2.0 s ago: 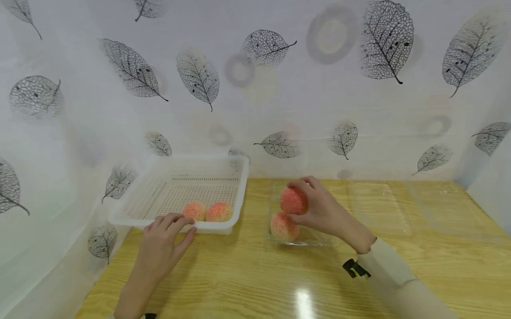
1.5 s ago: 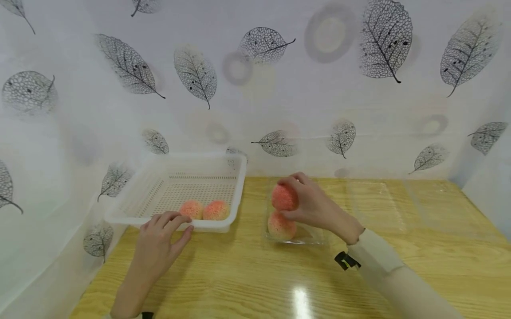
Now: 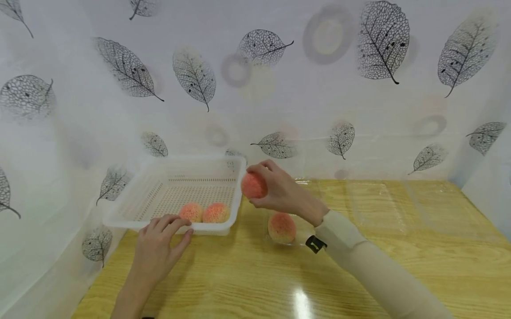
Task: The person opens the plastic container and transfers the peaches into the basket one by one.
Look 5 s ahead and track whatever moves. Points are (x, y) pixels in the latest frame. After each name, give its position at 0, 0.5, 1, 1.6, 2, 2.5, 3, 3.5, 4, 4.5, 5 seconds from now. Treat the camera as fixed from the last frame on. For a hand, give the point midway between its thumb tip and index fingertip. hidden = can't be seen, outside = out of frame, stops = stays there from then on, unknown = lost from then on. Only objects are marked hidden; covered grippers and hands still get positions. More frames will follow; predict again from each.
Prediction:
red peach: (253, 185) (243, 180) (233, 177) (224, 179) (222, 179) (218, 184) (218, 187) (218, 190) (218, 195) stops
right hand: (248, 188) (238, 182) (228, 178) (220, 181) (218, 182) (214, 186) (213, 190) (214, 193) stops

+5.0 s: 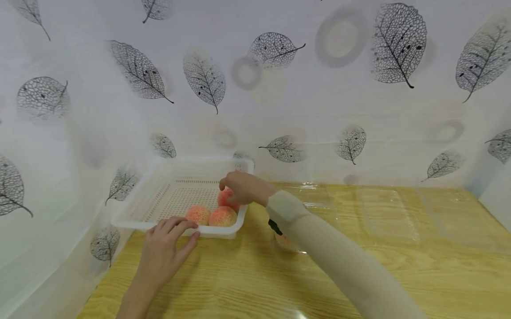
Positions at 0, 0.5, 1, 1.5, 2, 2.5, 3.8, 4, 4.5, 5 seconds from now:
yellow-pink peach: (283, 239) (283, 239) (283, 239) (283, 239) (283, 239) (283, 239) (283, 239) (283, 239) (292, 233) (301, 231)
right hand: (223, 196) (224, 198) (224, 204) (231, 209) (239, 217) (245, 221) (270, 228) (275, 228) (289, 235) (292, 233)

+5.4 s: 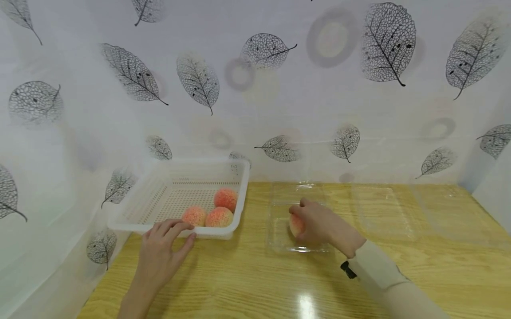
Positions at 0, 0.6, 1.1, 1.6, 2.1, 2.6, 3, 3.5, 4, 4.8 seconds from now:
yellow-pink peach: (298, 225) (298, 224) (297, 214) (290, 207) (283, 201) (274, 191) (267, 184) (244, 182) (224, 189) (208, 194)
left hand: (193, 233) (193, 234) (193, 234) (193, 234) (193, 233) (185, 234) (180, 232) stops
right hand: (294, 227) (295, 223) (293, 214) (287, 209) (278, 203) (271, 192) (262, 186) (239, 185) (216, 192) (202, 197)

